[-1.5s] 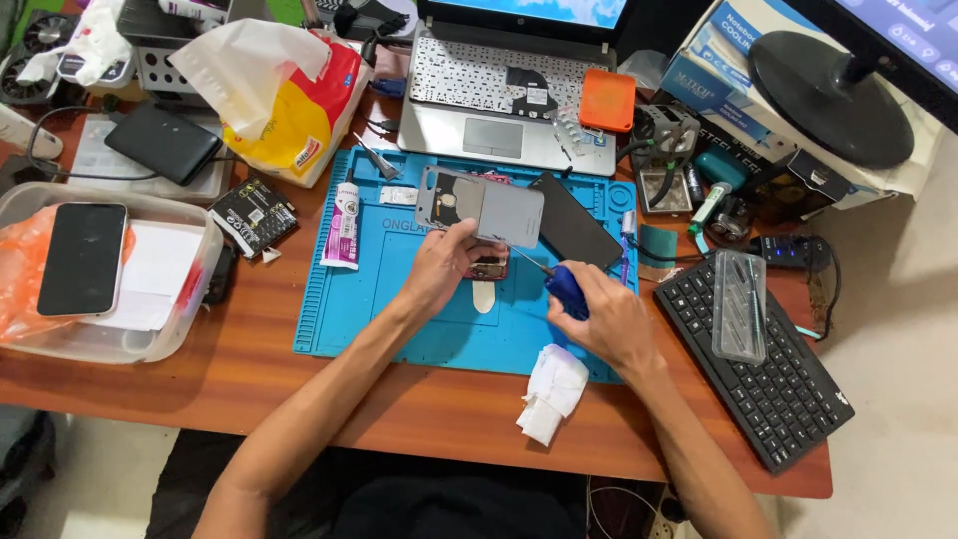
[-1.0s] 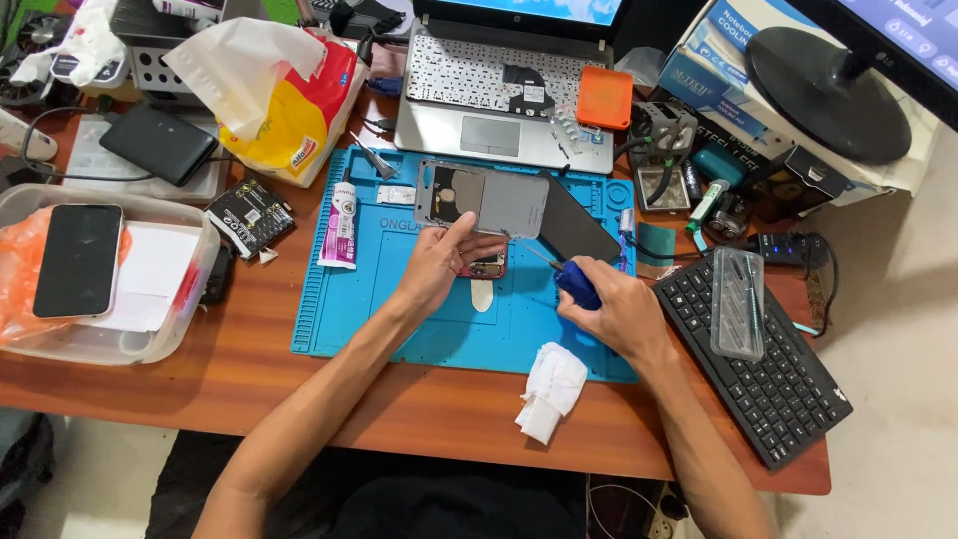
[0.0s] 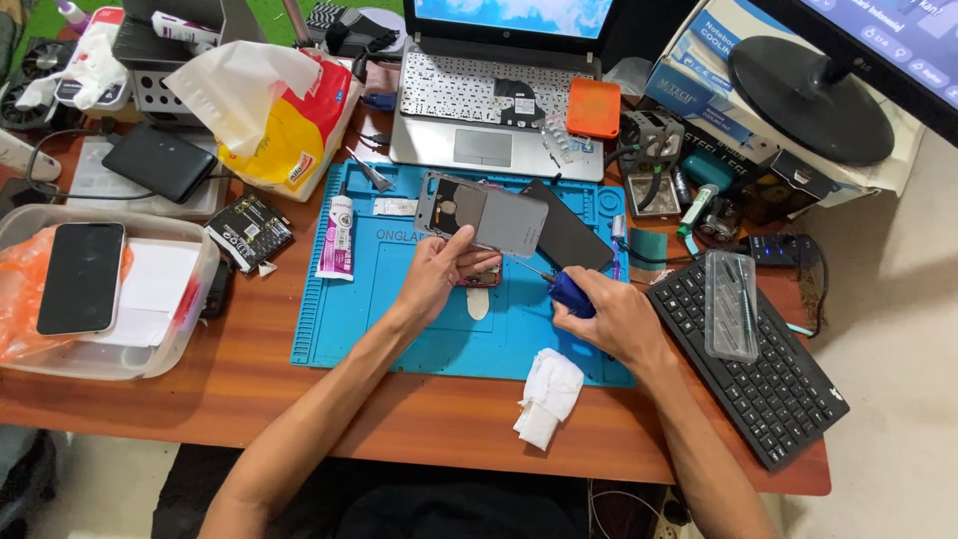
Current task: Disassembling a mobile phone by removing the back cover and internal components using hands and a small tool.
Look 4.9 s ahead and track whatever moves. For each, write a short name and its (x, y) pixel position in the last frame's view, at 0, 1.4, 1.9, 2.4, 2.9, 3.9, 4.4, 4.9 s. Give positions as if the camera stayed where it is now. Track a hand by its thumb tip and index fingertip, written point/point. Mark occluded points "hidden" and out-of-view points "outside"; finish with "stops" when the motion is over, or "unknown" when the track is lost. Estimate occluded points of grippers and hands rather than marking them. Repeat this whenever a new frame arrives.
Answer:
gray phone frame: (482, 213) (482, 214) (481, 218) (493, 228) (430, 202) stops
blue electric rotary tool: (572, 293) (571, 296) (570, 294) (576, 285) (506, 333) (495, 325) stops
left hand: (474, 234)/(491, 251) (473, 232)/(487, 247) (462, 219)/(456, 240) (476, 241)/(477, 228) (429, 211)/(483, 232) (417, 202)/(439, 237) stops
right hand: (549, 303)/(563, 272) (549, 306)/(561, 275) (550, 303)/(557, 271) (558, 295)/(569, 259) (483, 315)/(498, 298) (457, 174)/(467, 152) stops

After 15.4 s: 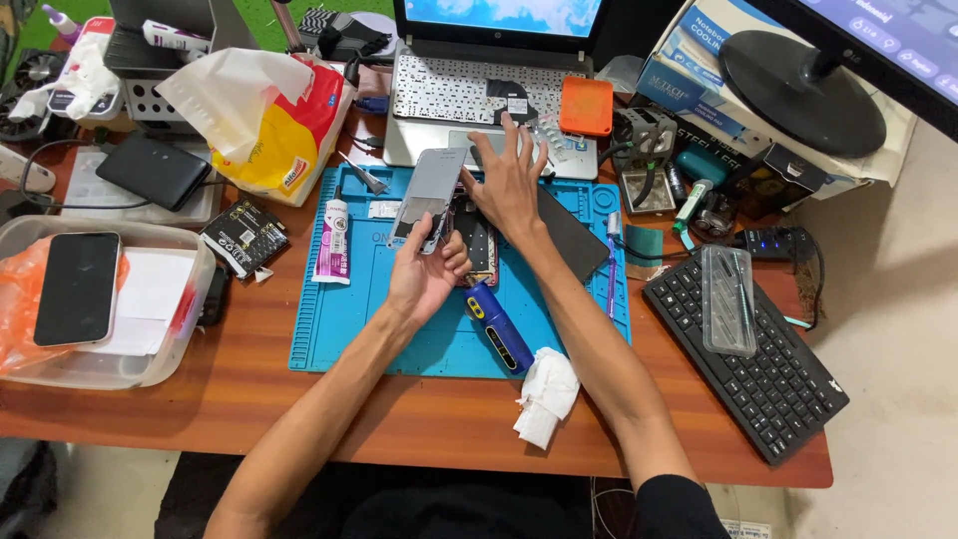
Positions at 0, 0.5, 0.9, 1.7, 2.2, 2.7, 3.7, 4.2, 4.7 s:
left hand: (422, 208)/(440, 242) (421, 206)/(440, 241) (421, 206)/(440, 241) (422, 206)/(441, 241) (423, 208)/(441, 242) (423, 207)/(441, 242) (422, 207)/(439, 242) (423, 208)/(440, 243) (431, 215)/(456, 208)

